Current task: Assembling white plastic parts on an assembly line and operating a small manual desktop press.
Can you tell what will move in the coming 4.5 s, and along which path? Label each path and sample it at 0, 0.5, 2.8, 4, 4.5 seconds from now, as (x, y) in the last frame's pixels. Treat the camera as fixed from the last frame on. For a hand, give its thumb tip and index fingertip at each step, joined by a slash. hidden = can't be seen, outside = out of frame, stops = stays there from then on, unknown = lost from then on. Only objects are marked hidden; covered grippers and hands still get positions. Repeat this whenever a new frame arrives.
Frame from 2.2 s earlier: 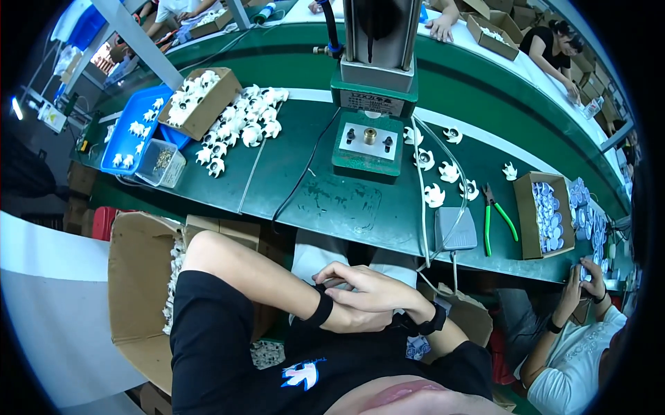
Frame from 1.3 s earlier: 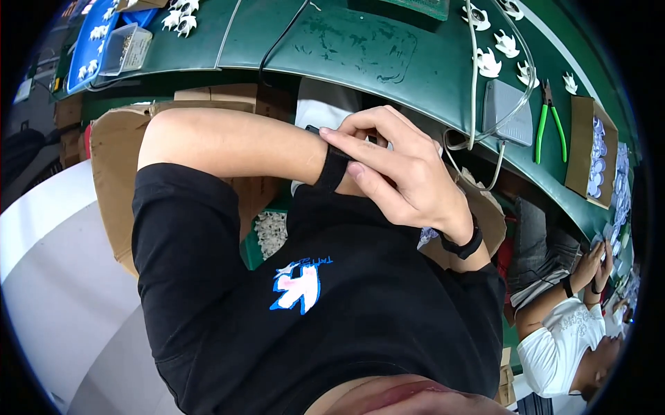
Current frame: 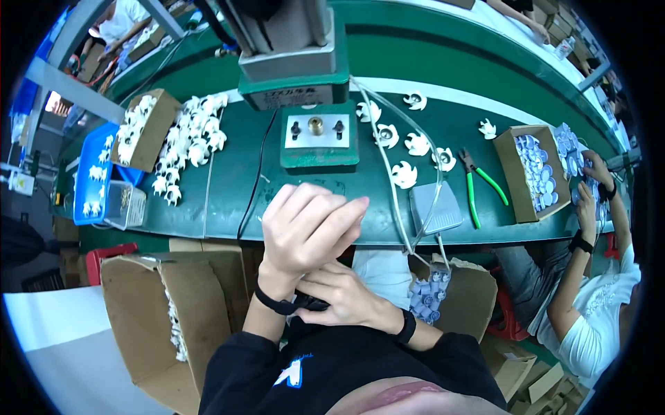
left hand: (351, 207)/(360, 201) (348, 238)/(347, 233) (331, 126)/(304, 108) (215, 159)/(195, 142) (221, 164)/(201, 149)

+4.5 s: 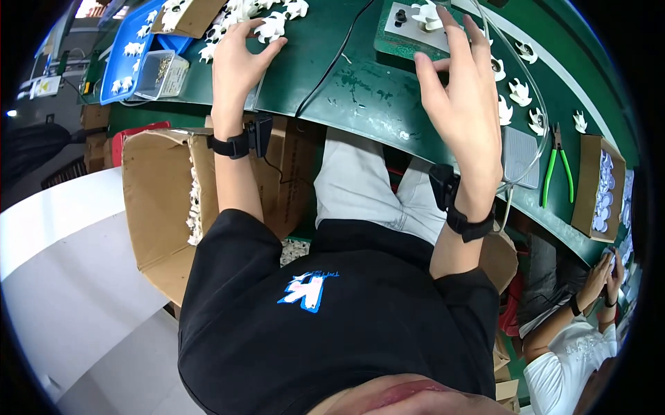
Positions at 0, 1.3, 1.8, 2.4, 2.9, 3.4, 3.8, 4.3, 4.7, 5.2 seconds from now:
white plastic impeller: (271, 27) (426, 12) (424, 17) (476, 32) hidden hidden hidden hidden hidden hidden
white plastic impeller: hidden (274, 22) (267, 30) (269, 47) (419, 9) (421, 16) (421, 16) (506, 54) hidden hidden
white plastic impeller: hidden hidden hidden hidden hidden hidden (293, 24) (368, 2) (420, 11) (423, 15)
left hand: (284, 41)/(262, 23) (423, 36)/(393, 5) (276, 35)/(270, 17) (276, 54)/(264, 32) (417, 26)/outside (353, 12)/outside (292, 37)/(285, 19) (361, 19)/outside (417, 29)/outside outside
right hand: (432, 54)/(437, 23) (546, 111)/(550, 91) (521, 96)/(526, 80) (462, 39)/(469, 16) (529, 109)/(535, 94) (536, 108)/(534, 96) (447, 48)/(454, 23) (487, 53)/(501, 32) (530, 94)/(539, 78) (522, 86)/(521, 77)

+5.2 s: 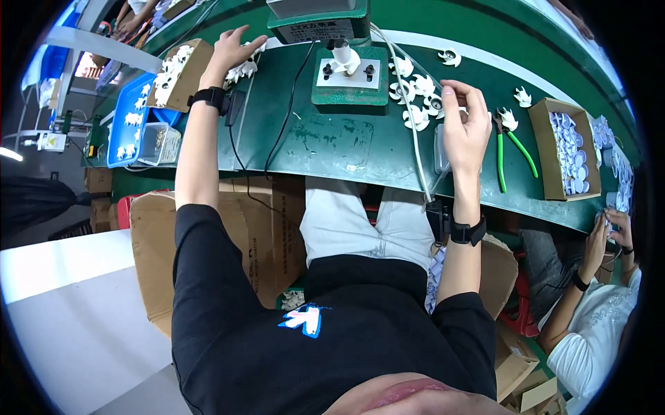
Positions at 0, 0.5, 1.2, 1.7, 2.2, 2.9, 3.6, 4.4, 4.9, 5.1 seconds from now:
white plastic impeller: (346, 62) (342, 67) (447, 88) hidden hidden hidden hidden hidden hidden hidden
white plastic impeller: hidden hidden (250, 54) (298, 58) (343, 59) (345, 62) hidden hidden hidden hidden
white plastic impeller: hidden hidden hidden hidden hidden (255, 109) (316, 63) (351, 63) (357, 63) (359, 64)
white plastic impeller: hidden hidden hidden hidden hidden hidden hidden (248, 88) (247, 89) (289, 63)
left hand: (263, 41)/(247, 25) (274, 59)/(262, 47) (254, 54)/(254, 45) (296, 63)/(288, 48) (351, 75)/(334, 48) (263, 113)/(257, 100) (332, 77)/(314, 49) (248, 94)/(238, 76) (259, 99)/(249, 84) (298, 73)/(284, 50)
right hand: (443, 90)/(442, 82) (341, 77)/(344, 53) (455, 102)/(454, 88) (467, 110)/(467, 102) (462, 97)/(460, 89) (358, 78)/(361, 56) (439, 89)/(444, 67) (444, 95)/(445, 84) (357, 65)/(352, 47) (372, 56)/(367, 42)

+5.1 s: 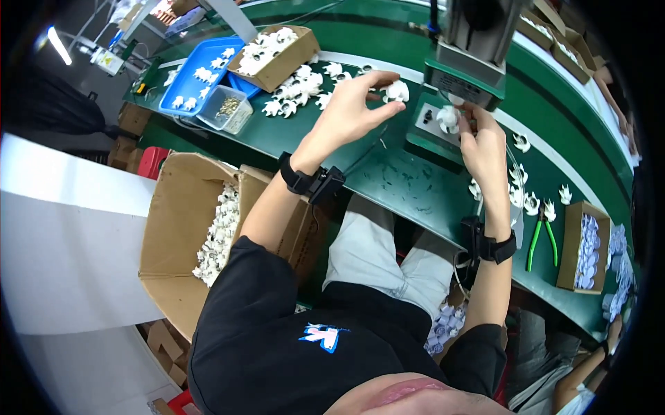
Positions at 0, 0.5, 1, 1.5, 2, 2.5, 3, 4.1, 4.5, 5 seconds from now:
white plastic impeller: (396, 92) (437, 109) (440, 113) (439, 114) (445, 107) (509, 137) stops
white plastic impeller: (324, 101) (324, 101) (325, 99) (343, 103) (430, 106) (445, 111) (443, 115) hidden hidden hidden
white plastic impeller: hidden hidden hidden hidden hidden (359, 87) (348, 89) (443, 111) (440, 115) (436, 108)
white plastic impeller: hidden hidden hidden hidden hidden (374, 85) (374, 85) (374, 85) (364, 86) (360, 96)
left hand: (401, 105)/(394, 78) (443, 124)/(437, 97) (337, 103)/(331, 84) (344, 117)/(342, 96) (429, 118)/(425, 87) (442, 124)/(431, 97) (347, 97)/(348, 77) (447, 131)/(433, 100) (366, 89)/(362, 72) (359, 105)/(356, 83)
right hand: (463, 116)/(462, 101) (519, 171)/(521, 158) (509, 169)/(510, 158) (446, 130)/(448, 100) (440, 115)/(449, 91) (512, 157)/(519, 142) (485, 161)/(493, 143) (507, 168)/(507, 157) (488, 170)/(489, 160) (434, 111)/(436, 92)

